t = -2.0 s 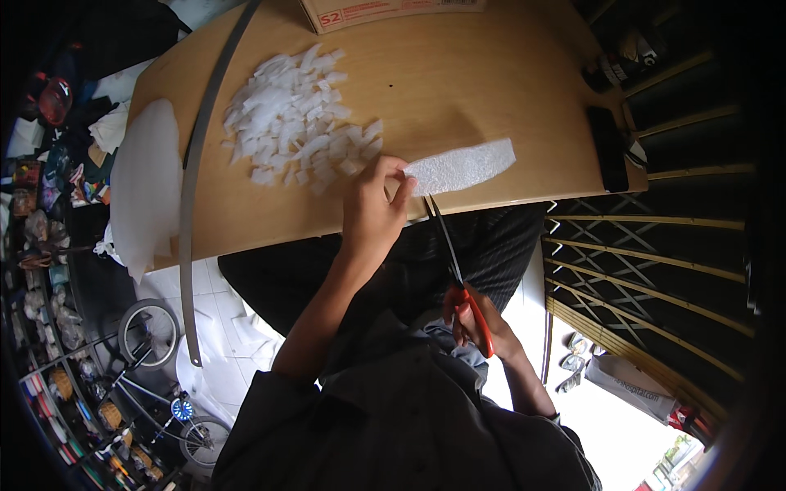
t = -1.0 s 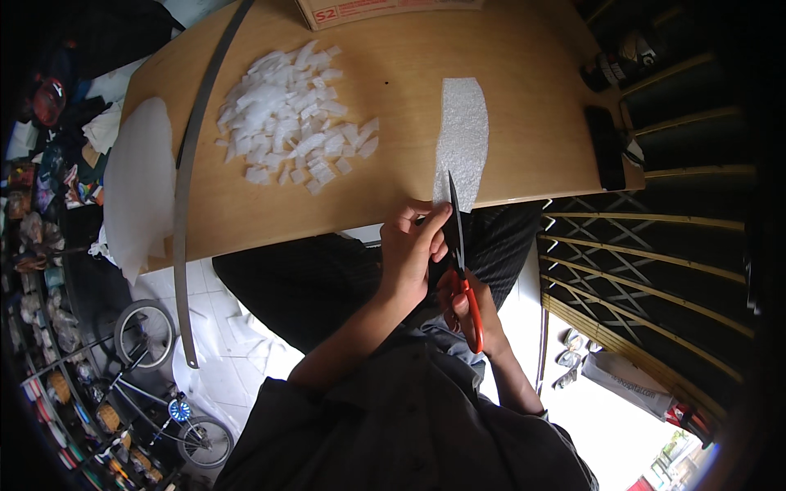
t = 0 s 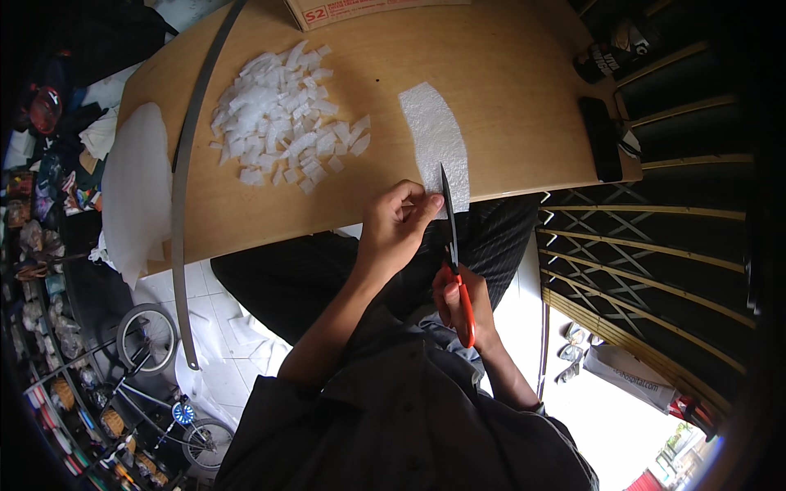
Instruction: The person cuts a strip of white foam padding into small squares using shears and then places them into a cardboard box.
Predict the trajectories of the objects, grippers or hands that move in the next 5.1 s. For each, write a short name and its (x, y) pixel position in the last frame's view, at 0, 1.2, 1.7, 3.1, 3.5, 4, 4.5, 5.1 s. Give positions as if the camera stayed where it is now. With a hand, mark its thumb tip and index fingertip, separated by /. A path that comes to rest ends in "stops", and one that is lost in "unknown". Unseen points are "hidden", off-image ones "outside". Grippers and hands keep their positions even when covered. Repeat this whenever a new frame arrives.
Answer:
red-handled shears: (454, 264) (450, 253) (440, 257) (459, 238) (467, 233) (455, 189) (493, 160) (407, 251)
white foam strip: (440, 147) (433, 173) (438, 174) (430, 187) (441, 188) (436, 163) (442, 137) (442, 137)
narrow white foam strip: hidden hidden hidden hidden hidden hidden (358, 163) (330, 196)
left hand: (438, 197)/(430, 207) (422, 195)/(406, 209) (419, 172)/(412, 187) (408, 168)/(387, 188) (419, 175)/(407, 189) (413, 164)/(400, 176) (328, 149)/(324, 154) (287, 225)/(293, 217)
right hand: (443, 287)/(441, 292) (435, 272)/(440, 277) (435, 277)/(422, 283) (451, 268)/(461, 268) (471, 257)/(471, 265) (448, 201)/(464, 224) (480, 183)/(479, 195) (396, 294)/(412, 277)

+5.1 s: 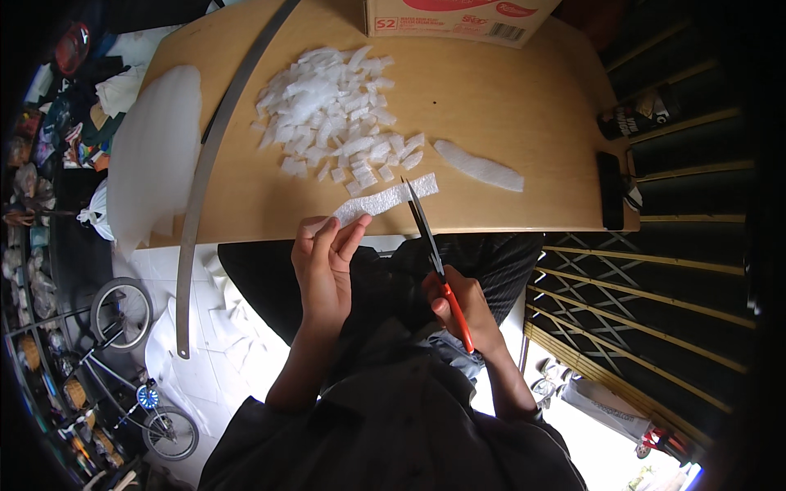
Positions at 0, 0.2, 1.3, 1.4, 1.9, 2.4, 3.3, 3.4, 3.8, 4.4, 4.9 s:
red-handled shears: (438, 266) (428, 257) (402, 252) (403, 251) (403, 258) (396, 260) (392, 260) (393, 257) (396, 259) (387, 269) (386, 268)
narrow white foam strip: (378, 203) (369, 207) (339, 207) (338, 207) (328, 202) (335, 214) (342, 215) (342, 215) (329, 210) stops
left hand: (330, 222)/(335, 215) (322, 228)/(327, 221) (312, 225)/(318, 219) (311, 225)/(318, 220) (301, 222)/(307, 217) (321, 224)/(329, 219) (335, 225)/(336, 221) (337, 226)/(337, 222) (322, 220)/(321, 219) (326, 218)/(322, 222) (327, 216)/(321, 227)
right hand: (429, 305)/(435, 292) (409, 290)/(426, 287) (389, 298)/(410, 283) (385, 293)/(411, 283) (399, 309)/(406, 292) (384, 304)/(403, 289) (378, 310)/(398, 288) (376, 302)/(399, 288) (378, 307)/(395, 292) (372, 319)/(395, 295) (372, 315)/(396, 300)

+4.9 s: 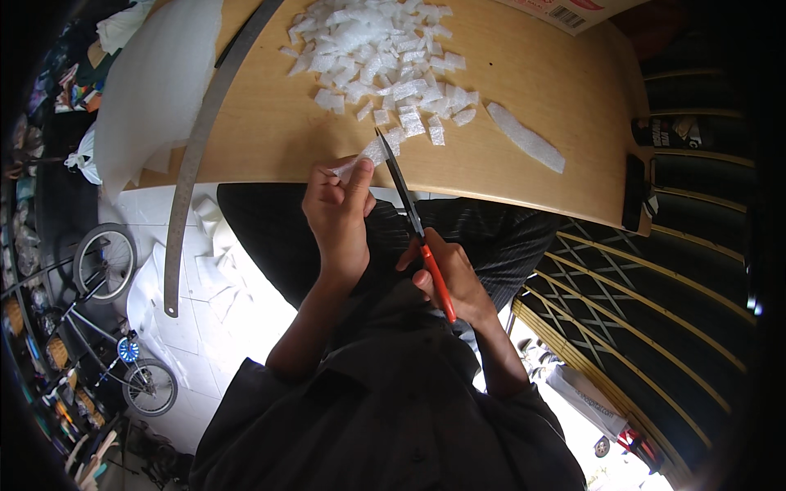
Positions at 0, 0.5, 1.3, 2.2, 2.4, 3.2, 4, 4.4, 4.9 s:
red-handled shears: (418, 227) (427, 224) (425, 227) (426, 227) (429, 227) (427, 232) (433, 233) (443, 224) (499, 240)
narrow white foam strip: (367, 156) (371, 146) (381, 161) (393, 161) (393, 162) (385, 156) (404, 163) hidden hidden
left hand: (364, 161)/(354, 173) (367, 155)/(361, 160) (388, 162)/(385, 163) (386, 163)/(388, 172) (387, 163)/(384, 172) (378, 159)/(383, 167) (403, 165)/(400, 175) (370, 98)/(359, 116) (467, 106)/(478, 89)
right hand: (399, 278)/(421, 263) (420, 272)/(418, 257) (405, 264)/(418, 253) (416, 282)/(418, 245) (415, 272)/(428, 252) (431, 286)/(425, 252) (428, 267)/(429, 262) (434, 273)/(438, 255) (503, 280)/(474, 272)

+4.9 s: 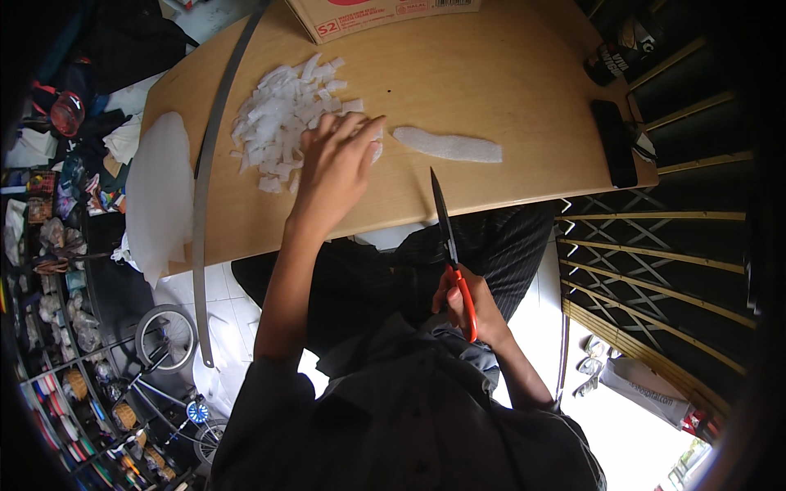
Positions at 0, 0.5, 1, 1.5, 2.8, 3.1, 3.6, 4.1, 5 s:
red-handled shears: (453, 255) (452, 257) (440, 261) (433, 254) (452, 262) (449, 261) (442, 259) (490, 272) (462, 261)
white foam strip: (450, 147) (449, 115) (467, 181) (448, 171) (446, 155) (454, 172) (443, 149) (443, 149) (456, 173)
left hand: (372, 145)/(376, 124) (406, 146)/(406, 136) (407, 192)/(400, 191) (401, 196)/(394, 190) (412, 189)/(405, 184) (416, 199)/(409, 198) (377, 180)/(376, 177) (417, 183)/(405, 165) (421, 211)/(419, 196)
right hand: (453, 296)/(447, 292) (442, 308)/(449, 290) (437, 299)/(434, 284) (420, 282)/(431, 287) (457, 302)/(450, 288) (457, 291)/(447, 292) (446, 293)/(452, 298) (493, 303)/(481, 299) (468, 279)/(455, 294)

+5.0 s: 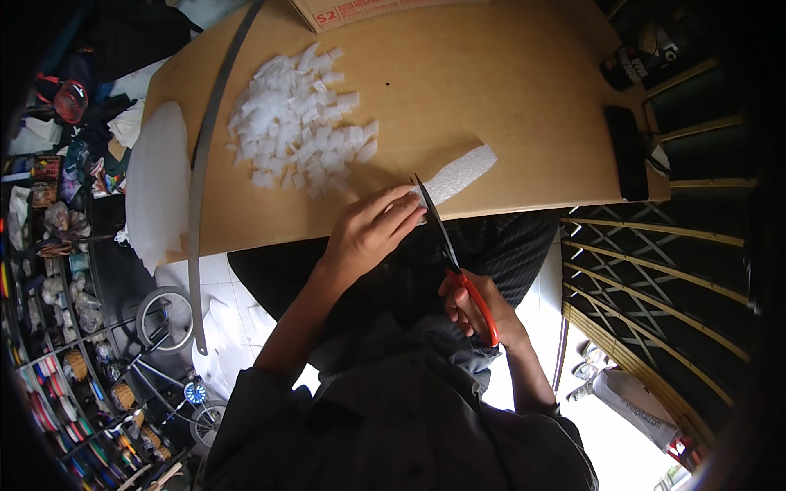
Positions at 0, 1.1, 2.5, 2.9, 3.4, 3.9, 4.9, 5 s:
red-handled shears: (457, 266) (484, 289) (436, 284) (456, 280) (446, 270) (437, 272) (470, 291) (469, 292)
white foam strip: (456, 176) (450, 177) (390, 165) (407, 162) (434, 193) (432, 186) (435, 188) (433, 175)
left hand: (417, 212)/(415, 197) (427, 213)/(416, 181) (341, 182)/(325, 154) (397, 190)/(381, 166) (407, 215)/(401, 194) (377, 197)/(367, 173) (416, 196)/(409, 184) (411, 189)/(406, 178)
right hand: (460, 288)/(448, 298) (481, 325)/(475, 324) (432, 325)/(437, 312) (460, 315)/(452, 310) (447, 297)/(442, 305) (436, 304)/(440, 312) (472, 326)/(463, 315) (471, 332)/(460, 313)

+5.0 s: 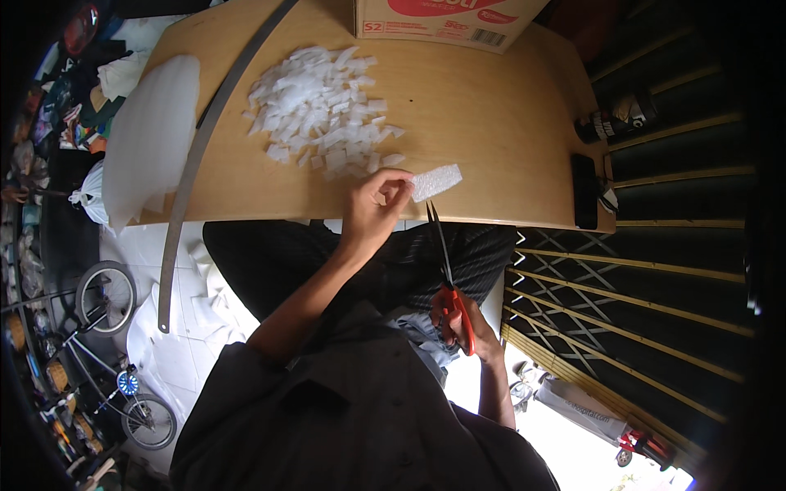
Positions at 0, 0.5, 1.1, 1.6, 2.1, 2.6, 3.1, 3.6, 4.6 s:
red-handled shears: (451, 284) (439, 274) (427, 269) (426, 272) (430, 268) (429, 259) (429, 252) (427, 218) (379, 236)
white foam strip: (435, 182) (437, 193) (409, 182) (411, 189) (416, 196) (414, 194) (413, 197) (424, 180) (421, 145)
left hand: (415, 190)/(411, 181) (409, 205)/(408, 199) (410, 215)/(406, 215) (407, 209)/(405, 211) (414, 216)/(408, 220) (404, 193)/(398, 196) (404, 195)/(396, 201) (408, 187)/(398, 192) (337, 182)/(338, 179)
right hand: (458, 314)/(436, 306) (440, 314)/(429, 299) (420, 308)/(413, 292) (415, 302)/(416, 299) (428, 296)/(417, 299) (421, 288)/(426, 292) (425, 276)/(424, 285) (423, 238)/(421, 255) (375, 274)/(386, 265)

